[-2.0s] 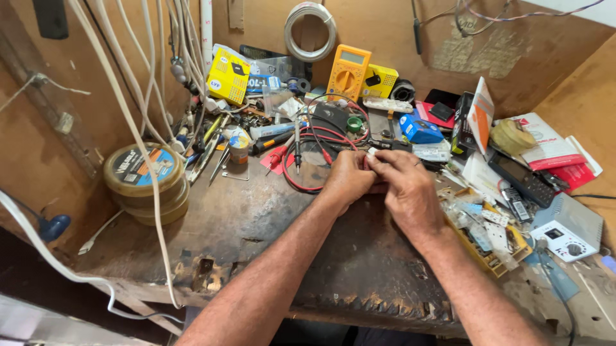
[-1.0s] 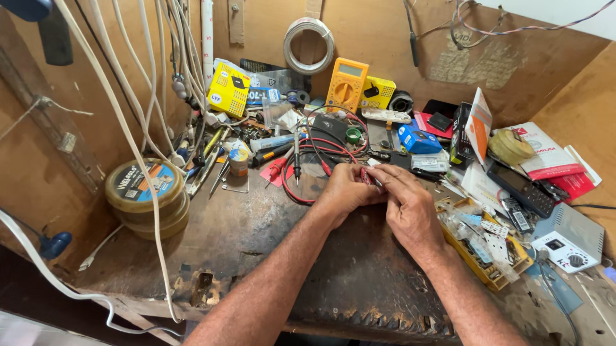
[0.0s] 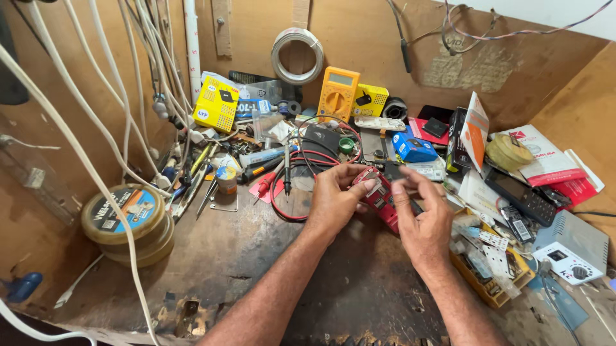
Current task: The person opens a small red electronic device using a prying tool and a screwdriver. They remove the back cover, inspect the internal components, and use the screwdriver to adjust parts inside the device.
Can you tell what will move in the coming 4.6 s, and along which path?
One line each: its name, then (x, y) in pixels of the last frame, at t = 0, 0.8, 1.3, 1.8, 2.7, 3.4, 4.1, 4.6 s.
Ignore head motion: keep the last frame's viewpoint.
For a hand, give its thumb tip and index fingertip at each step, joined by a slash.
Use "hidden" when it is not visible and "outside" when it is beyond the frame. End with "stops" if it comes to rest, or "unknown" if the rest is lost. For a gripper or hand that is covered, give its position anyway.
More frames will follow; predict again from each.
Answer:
small red phone: (379, 197) (386, 194) (384, 198) (382, 200) (380, 198) (375, 198) (373, 196) (351, 198)
left hand: (372, 181)/(371, 170) (369, 166)/(378, 163) (370, 172)/(371, 169) (364, 174)/(367, 170) (365, 174)/(371, 169) (362, 177)/(369, 175) (363, 175)/(358, 159) (358, 175)/(361, 162)
right hand: (396, 187)/(402, 170) (393, 193)/(397, 180) (392, 193)/(397, 181) (391, 195)/(393, 185) (391, 194)/(392, 183) (386, 196)/(387, 185) (425, 183)/(418, 179) (396, 210)/(407, 216)

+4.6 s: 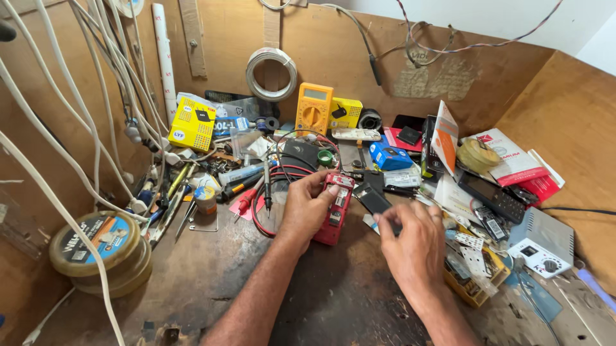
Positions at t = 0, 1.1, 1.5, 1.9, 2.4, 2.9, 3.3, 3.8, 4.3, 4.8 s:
small red phone: (334, 209) (341, 213) (341, 212) (340, 211) (339, 213) (341, 207) (343, 205) (342, 206) (345, 200) (355, 196)
left hand: (339, 186)/(341, 172) (344, 194)/(341, 180) (343, 192)/(344, 179) (344, 191)/(349, 180) (344, 192)/(348, 179) (342, 188)/(342, 172) (346, 188)/(349, 168) (345, 187)/(347, 168) (338, 183)/(336, 164) (330, 173)/(339, 167)
right hand: (377, 218)/(389, 223) (409, 193)/(410, 185) (384, 189)/(384, 185) (367, 185)/(363, 188) (362, 185)/(359, 186) (363, 189)/(365, 178) (362, 181)/(362, 176) (362, 181)/(361, 177) (355, 193)/(356, 185) (362, 193)/(368, 187)

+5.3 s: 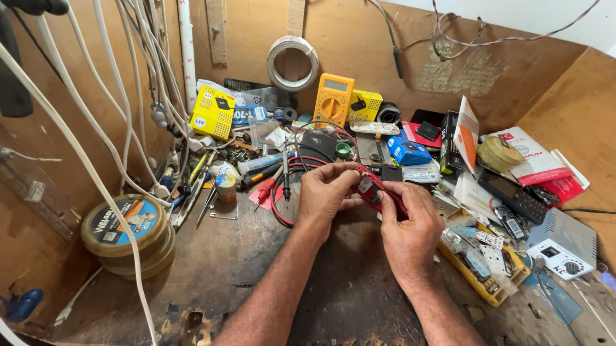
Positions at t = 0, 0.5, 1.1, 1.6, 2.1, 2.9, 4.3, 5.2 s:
small red phone: (377, 194) (374, 195) (375, 196) (371, 198) (369, 202) (365, 199) (375, 187) (384, 186)
left hand: (355, 172)/(358, 167) (350, 172)/(353, 173) (350, 170)/(358, 168) (357, 169)/(359, 170) (363, 173)/(363, 173) (359, 177)/(361, 171) (345, 169)/(350, 169) (355, 173)/(362, 179)
right hand: (383, 192)/(388, 186) (380, 194)/(384, 188) (384, 192)/(389, 187) (379, 194)/(383, 188) (377, 195)/(382, 189) (373, 196)/(373, 175) (401, 185)/(406, 172) (416, 182)/(414, 170)

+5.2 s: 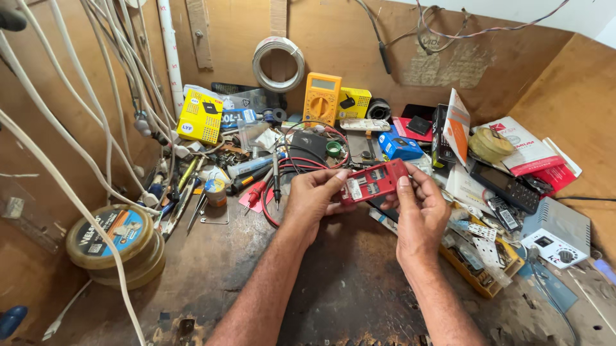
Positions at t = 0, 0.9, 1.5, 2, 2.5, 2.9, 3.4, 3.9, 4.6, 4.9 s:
small red phone: (372, 183) (376, 179) (376, 179) (321, 156) (344, 169) (355, 190) (355, 204) (359, 201) stops
left hand: (343, 172)/(350, 177) (352, 187)/(355, 191) (354, 189)/(358, 190) (326, 163)/(326, 163) (342, 168)/(344, 162) (331, 160)/(327, 171) (217, 165)/(212, 158) (208, 180)/(194, 168) (208, 162)/(194, 157) (206, 166)/(192, 157)
right hand: (403, 177)/(401, 165) (384, 182)/(375, 183) (386, 183)/(377, 181) (382, 183)/(375, 177) (358, 180)/(364, 167) (364, 192)/(376, 173) (366, 196)/(379, 187) (370, 194)/(375, 190) stops

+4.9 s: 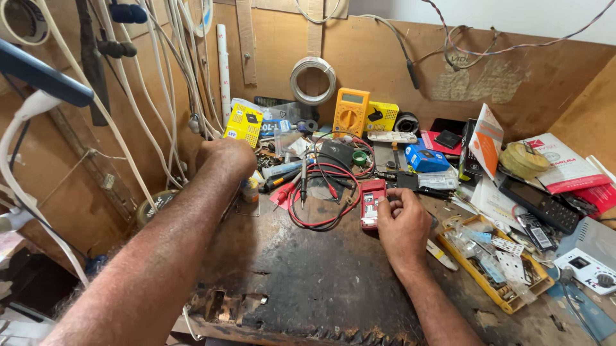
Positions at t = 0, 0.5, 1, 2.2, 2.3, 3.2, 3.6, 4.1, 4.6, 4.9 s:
small red phone: (372, 204) (373, 204) (371, 207) (374, 206) (374, 206) (374, 206) (380, 196) (367, 183) (370, 199) (368, 201)
yellow-green screwdriver with black cap: hidden hidden hidden (412, 187) (411, 187) (431, 177) (424, 192) (439, 193) (426, 195) (410, 184)
coiled red and black test leads: (322, 196) (322, 196) (322, 196) (327, 184) (329, 186) (303, 194) stops
left hand: (242, 166)/(232, 158) (238, 180)/(227, 169) (289, 141)/(280, 135) (317, 202)/(309, 189) (326, 204)/(320, 186) (356, 183)/(348, 178) (380, 211)/(366, 203) (363, 187)/(358, 173) (356, 184)/(365, 184) (356, 186)/(364, 181)
right hand: (383, 199)/(389, 197) (384, 200)/(388, 196) (382, 196)/(388, 196) (404, 193)/(405, 187) (403, 194)/(403, 188) (422, 189)/(434, 181) (418, 192)/(423, 187) (430, 189)/(437, 184) (438, 184)/(425, 188) (388, 180)/(390, 175)

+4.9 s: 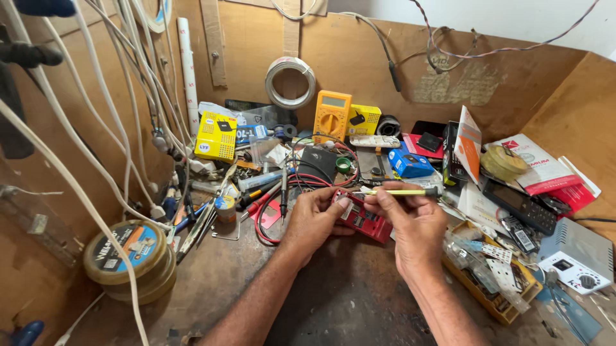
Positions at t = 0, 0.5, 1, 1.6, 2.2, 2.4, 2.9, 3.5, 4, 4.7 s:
small red phone: (361, 216) (354, 215) (353, 216) (354, 218) (347, 218) (347, 217) (345, 219) (345, 221) (350, 221) (342, 220)
yellow-green screwdriver with black cap: (399, 192) (390, 201) (384, 203) (387, 204) (378, 204) (378, 204) (374, 204) (373, 206) (382, 203) (372, 211)
right hand: (382, 194)/(383, 187) (368, 197)/(370, 195) (364, 198)/(368, 198) (364, 201)/(368, 199) (357, 201)/(361, 199) (357, 201)/(361, 200) (353, 201)/(357, 201) (350, 202)/(356, 202) (361, 199)/(365, 198) (348, 206)/(352, 204)

